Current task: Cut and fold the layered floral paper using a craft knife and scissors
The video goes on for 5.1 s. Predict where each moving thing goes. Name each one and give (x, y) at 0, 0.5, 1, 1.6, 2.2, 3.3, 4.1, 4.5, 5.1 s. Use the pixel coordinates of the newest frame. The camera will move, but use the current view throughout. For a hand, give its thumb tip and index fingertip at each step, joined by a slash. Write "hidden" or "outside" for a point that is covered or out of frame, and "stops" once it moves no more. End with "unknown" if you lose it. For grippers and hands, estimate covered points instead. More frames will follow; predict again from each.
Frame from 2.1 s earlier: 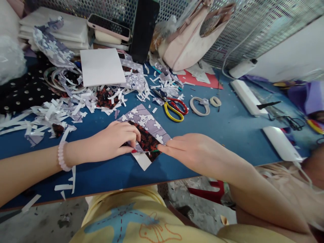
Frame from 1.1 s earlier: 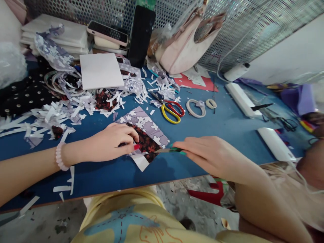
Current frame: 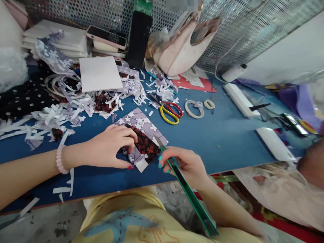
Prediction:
green craft knife: (186, 188) (188, 197) (185, 191) (203, 164) (186, 145) (182, 147) (178, 151) (184, 149) (190, 143)
left hand: (129, 165)/(127, 155) (130, 160)/(127, 155) (131, 159)/(127, 155) (135, 173)/(132, 155) (135, 153)/(140, 157) (135, 158)/(133, 162) (134, 154)/(126, 162) (131, 160)/(131, 157) (131, 160)/(131, 158)
right hand: (162, 165)/(161, 163) (157, 170)/(155, 173) (157, 166)/(163, 177) (167, 160)/(162, 156) (164, 154)/(157, 153) (160, 158)/(153, 157) (157, 162)/(150, 161) (156, 156)/(152, 161) (160, 153)/(157, 158)

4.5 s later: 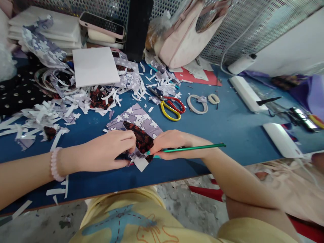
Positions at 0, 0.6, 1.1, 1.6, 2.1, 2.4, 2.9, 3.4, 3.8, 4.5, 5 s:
green craft knife: (186, 148) (192, 142) (195, 134) (182, 139) (180, 140) (178, 140) (185, 136) (186, 134) (184, 149) (178, 139) (180, 129)
left hand: (129, 159)/(129, 156) (129, 159)/(129, 157) (129, 163)/(139, 162) (129, 147)/(134, 152) (130, 146)/(133, 143) (130, 148)/(132, 144) (130, 147)/(132, 145) (135, 161)/(131, 145) (133, 164)/(130, 146) (127, 162)/(132, 145) (122, 157)/(137, 147)
right hand: (155, 156)/(151, 161) (160, 152)/(157, 157) (170, 147)/(162, 147) (155, 157)/(150, 157) (154, 159)/(148, 160) (150, 157)/(148, 161) (155, 152)/(155, 157) (159, 149)/(153, 147) (161, 163)/(153, 162) (153, 158)/(148, 159) (154, 149)/(154, 151)

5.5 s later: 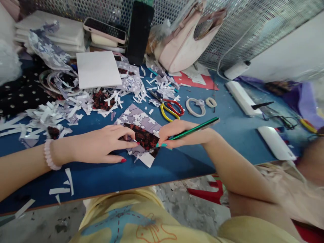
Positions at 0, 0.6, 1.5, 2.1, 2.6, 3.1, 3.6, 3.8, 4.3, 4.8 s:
green craft knife: (189, 131) (204, 145) hidden (187, 190) (212, 209) (195, 201) (224, 191) (203, 146) (207, 131) (207, 131)
layered floral paper: (140, 135) (137, 135) (138, 134) (138, 132) (137, 132) (138, 132) (138, 133) (132, 133) (128, 134) (128, 133)
left hand: (123, 157)/(138, 147) (126, 180)/(142, 167) (125, 177)/(142, 168) (124, 172)/(139, 167) (125, 167)/(138, 158) (125, 165)/(138, 159) (122, 162)/(139, 147) (119, 172)/(133, 149) (121, 156)/(132, 136) (118, 150)/(128, 130)
right hand: (162, 146)/(163, 150) (163, 152)/(156, 152) (166, 148)/(165, 151) (145, 154)/(145, 156) (148, 154)/(146, 160) (149, 160)/(149, 163) (160, 142)/(155, 141) (175, 124)/(165, 124) (172, 108)/(168, 104) (174, 114)/(169, 108)

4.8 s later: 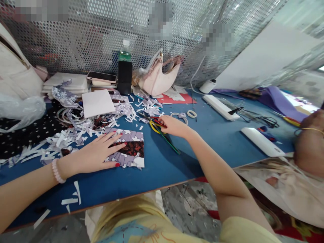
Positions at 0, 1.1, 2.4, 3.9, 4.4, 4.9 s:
scissors with red and yellow handles: (154, 122) (171, 155) (151, 165) (151, 163) (162, 162) (162, 166)
left hand: (118, 163)/(125, 145) (136, 153)/(134, 160) (136, 155)/(134, 158) (122, 123)/(129, 120) (127, 131)/(135, 125) (135, 156)/(133, 161)
right hand: (163, 128)/(159, 124) (170, 158)/(170, 155) (151, 169)/(154, 163) (149, 164)/(154, 160) (160, 164)/(166, 162) (162, 167)/(166, 166)

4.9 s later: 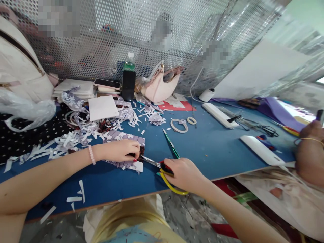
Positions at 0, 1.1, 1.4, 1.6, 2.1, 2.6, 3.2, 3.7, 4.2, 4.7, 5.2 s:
scissors with red and yellow handles: (164, 169) (161, 155) (157, 159) (153, 160) (154, 160) (152, 160) (150, 160) (154, 160) (153, 160) (153, 161) (156, 165)
left hand: (137, 159)/(135, 163) (139, 173)/(141, 140) (139, 178)/(140, 140) (137, 179)/(138, 140) (137, 177)/(137, 142) (136, 176)/(138, 141) (136, 174)/(139, 142) (135, 169)/(139, 144) stops
right hand: (163, 171)/(167, 170) (161, 155)/(163, 153) (158, 163)/(159, 157) (154, 164)/(155, 157) (154, 164)/(156, 156) (152, 165)/(155, 156) (154, 164)/(153, 157) (160, 164)/(155, 157) (157, 165)/(153, 158) (156, 165)/(153, 159) (163, 170)/(159, 164)

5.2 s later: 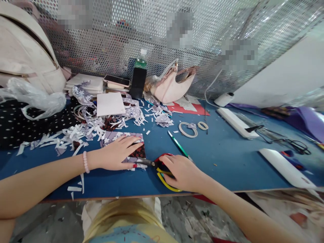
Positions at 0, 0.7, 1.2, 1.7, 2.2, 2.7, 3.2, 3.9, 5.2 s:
layered floral paper: (125, 150) (125, 151) (125, 149) (125, 149) (125, 150) (125, 150) (124, 150) (125, 149) (121, 161)
scissors with red and yellow handles: (158, 167) (156, 165) (154, 167) (153, 165) (152, 164) (153, 164) (152, 164) (169, 167) (157, 167)
left hand: (136, 167)/(142, 144) (136, 167)/(143, 144) (135, 165)/(143, 144) (136, 166)/(142, 144) (134, 160)/(137, 156) (135, 159)/(138, 159) (136, 157)/(139, 159) (132, 158)/(138, 141) (141, 146)/(140, 150)
right hand: (165, 172)/(161, 166) (159, 171)/(158, 166) (156, 172)/(156, 166) (155, 170)/(155, 164) (154, 170)/(155, 164) (155, 170)/(154, 164) (155, 168)/(154, 163) (173, 171)/(168, 165) (159, 170)/(161, 168)

